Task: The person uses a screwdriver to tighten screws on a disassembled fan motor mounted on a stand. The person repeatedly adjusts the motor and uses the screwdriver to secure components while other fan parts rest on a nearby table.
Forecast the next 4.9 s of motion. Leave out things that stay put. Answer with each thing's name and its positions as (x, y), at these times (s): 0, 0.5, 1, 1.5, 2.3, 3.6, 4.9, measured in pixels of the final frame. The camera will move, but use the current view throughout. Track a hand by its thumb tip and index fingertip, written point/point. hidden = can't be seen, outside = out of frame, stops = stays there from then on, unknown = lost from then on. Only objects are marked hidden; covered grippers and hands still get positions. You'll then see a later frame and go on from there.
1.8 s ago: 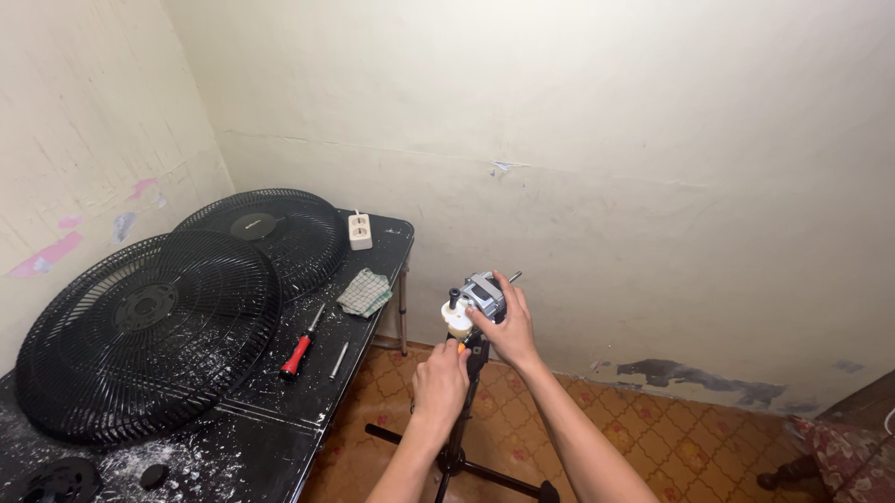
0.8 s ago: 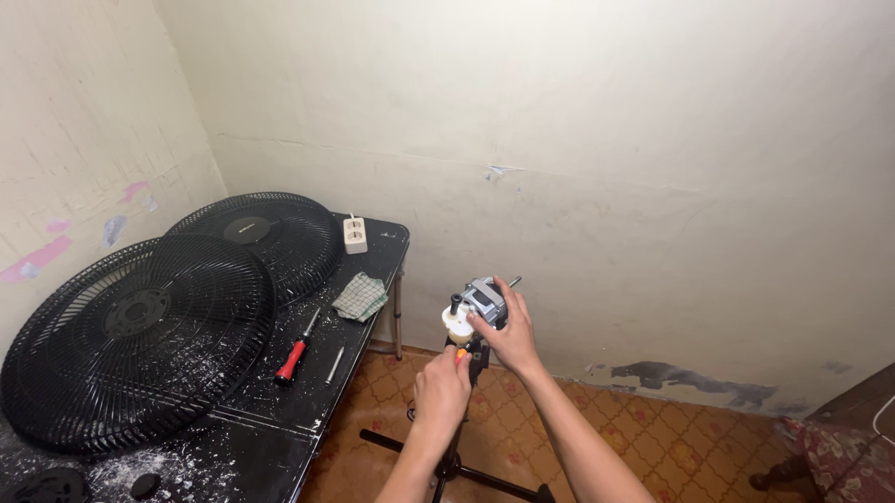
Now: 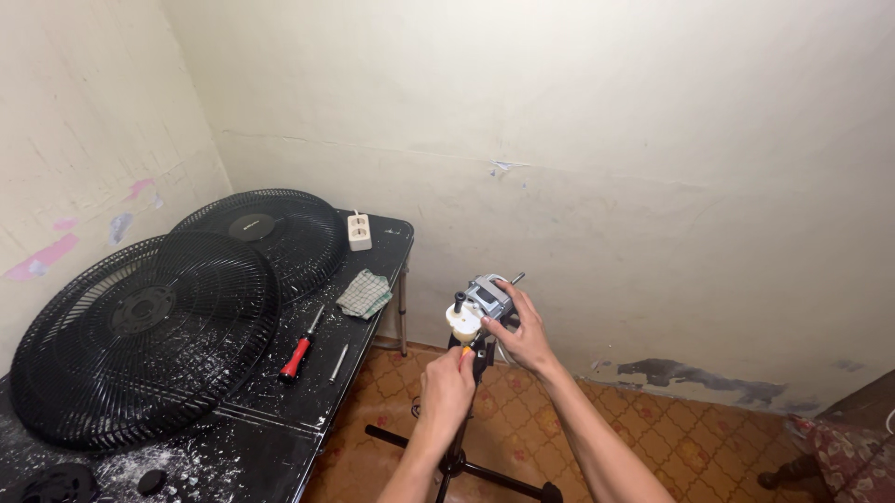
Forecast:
small red and orange screwdriver: (466, 351) (468, 355) (469, 353) (403, 373) (319, 355) (317, 366) (317, 366)
large red and black screwdriver: (301, 348) (301, 348) (301, 348) (301, 348) (301, 348) (357, 388) (457, 409)
left hand: (469, 351)/(463, 359) (465, 352)/(468, 366) (473, 357)/(463, 363) (402, 382)/(399, 371) (326, 361)/(309, 345) (351, 414)/(346, 402) (452, 433)/(452, 433)

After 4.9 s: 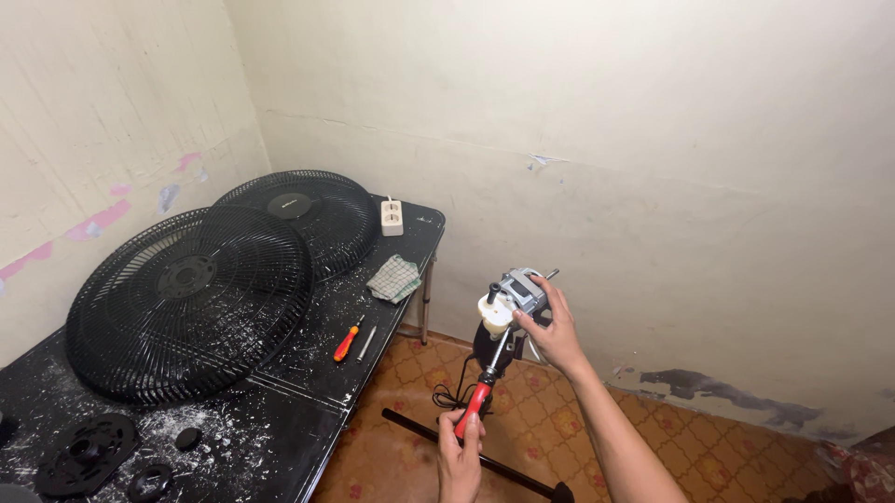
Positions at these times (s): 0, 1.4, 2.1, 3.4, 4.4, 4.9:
large red and black screwdriver: (480, 395) (474, 392) (488, 372) (495, 374) (496, 374) (497, 383)
left hand: (474, 419)/(473, 419) (475, 414)/(460, 402) (498, 374)/(498, 340) (502, 377)/(500, 344) (492, 383)/(496, 349) (499, 394)/(472, 351)
right hand: (516, 314)/(532, 278) (518, 315)/(534, 278) (517, 314)/(532, 278) (515, 315)/(531, 279) (546, 323)/(567, 290) (507, 359)/(493, 360)

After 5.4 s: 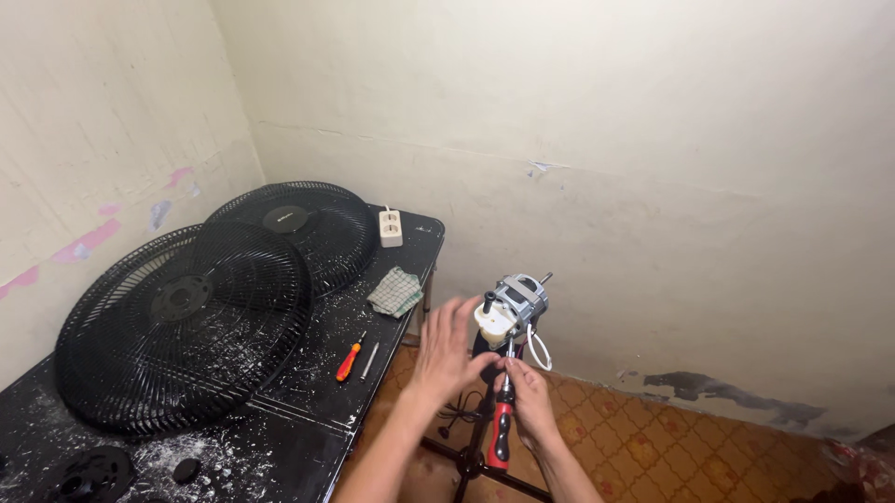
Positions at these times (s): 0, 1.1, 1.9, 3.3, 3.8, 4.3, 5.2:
large red and black screwdriver: (503, 412) (505, 408) (495, 405) (497, 390) (500, 390) (497, 396) (495, 407)
left hand: (497, 362)/(474, 295) (496, 349)/(521, 282) (500, 341)/(519, 283) (498, 427)/(488, 385) (499, 413)/(485, 380) (497, 401)/(492, 400) (486, 397)/(500, 405)
right hand: (511, 363)/(497, 368) (513, 357)/(503, 366) (514, 353)/(501, 360) (552, 269)/(546, 262) (519, 282)/(510, 275) (520, 286)/(511, 280) (522, 289)/(515, 283)

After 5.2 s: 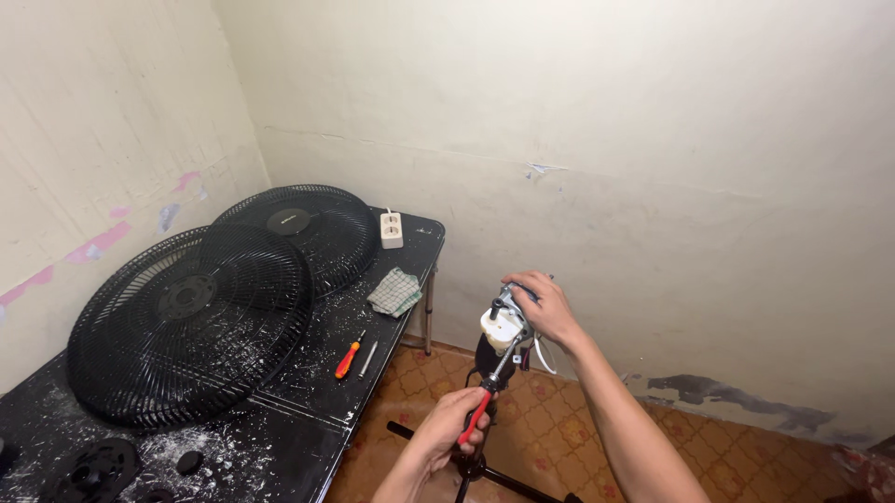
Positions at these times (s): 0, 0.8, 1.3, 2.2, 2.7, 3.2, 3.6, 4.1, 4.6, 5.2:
large red and black screwdriver: (482, 401) (478, 402) (351, 385) (329, 322) (315, 350) stops
left hand: (477, 393)/(491, 401) (481, 407)/(470, 412) (358, 385)/(347, 385) (351, 332)/(334, 328) (503, 345)/(467, 292) (496, 340)/(474, 298) (500, 349)/(478, 299) (499, 356)/(479, 319) (495, 348)/(458, 325) (504, 352)/(498, 335)
right hand: (514, 288)/(507, 281) (518, 291)/(511, 280) (514, 291)/(514, 283) (519, 299)/(515, 280) (511, 342)/(545, 287) (503, 337)/(537, 286) (505, 339)/(540, 282) (499, 336)/(529, 280) (510, 343)/(531, 284) (514, 340)/(526, 285)

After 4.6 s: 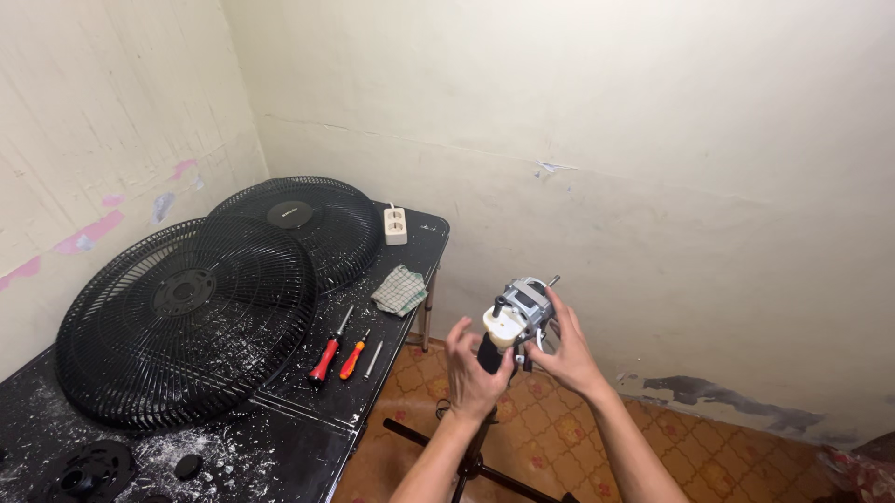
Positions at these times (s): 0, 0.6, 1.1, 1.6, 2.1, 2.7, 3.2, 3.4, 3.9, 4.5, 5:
small red and orange screwdriver: (354, 358) (354, 358) (354, 358) (354, 358) (350, 343) (487, 379) (487, 377) (489, 375) (489, 364) (497, 349) (492, 349)
left hand: (511, 349)/(475, 326) (519, 354)/(511, 336) (512, 352)/(510, 336) (422, 359)/(415, 364) (352, 353)/(340, 351) (486, 388)/(480, 378) (490, 385)/(486, 377) (490, 384)/(485, 376) (486, 375)/(480, 358) (493, 359)/(485, 346) (496, 358)/(476, 337)
right hand: (527, 345)/(549, 285) (531, 342)/(544, 286) (532, 342)/(544, 287) (533, 342)/(545, 287) (533, 340)/(544, 286) (533, 341)/(545, 287) (532, 342)/(543, 288) (531, 342)/(542, 288) (525, 336)/(543, 288) (550, 347)/(551, 344) (503, 334)/(495, 345)

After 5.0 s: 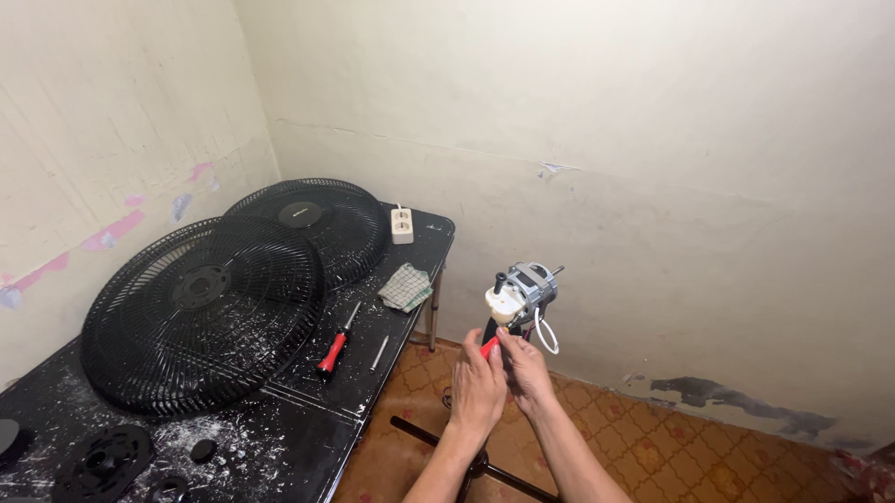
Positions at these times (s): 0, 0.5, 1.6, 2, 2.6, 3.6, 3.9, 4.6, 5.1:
small red and orange screwdriver: (491, 344) (494, 339) (505, 338) (503, 335) (506, 341) (512, 337) (513, 343) (373, 343) (358, 341)
left hand: (496, 353)/(476, 333) (487, 344)/(488, 353) (495, 337)/(494, 362) (500, 333)/(500, 347) (501, 347)/(493, 349) (512, 344)/(503, 354) (518, 347)/(504, 351) (376, 349)/(367, 345) (363, 345)/(353, 338)
right hand: (503, 331)/(496, 342) (507, 327)/(500, 342) (529, 304)/(560, 261) (527, 302)/(554, 267) (528, 307)/(555, 271) (525, 310)/(554, 274) (526, 310)/(556, 274) (516, 315)/(541, 274) (518, 316)/(544, 275)

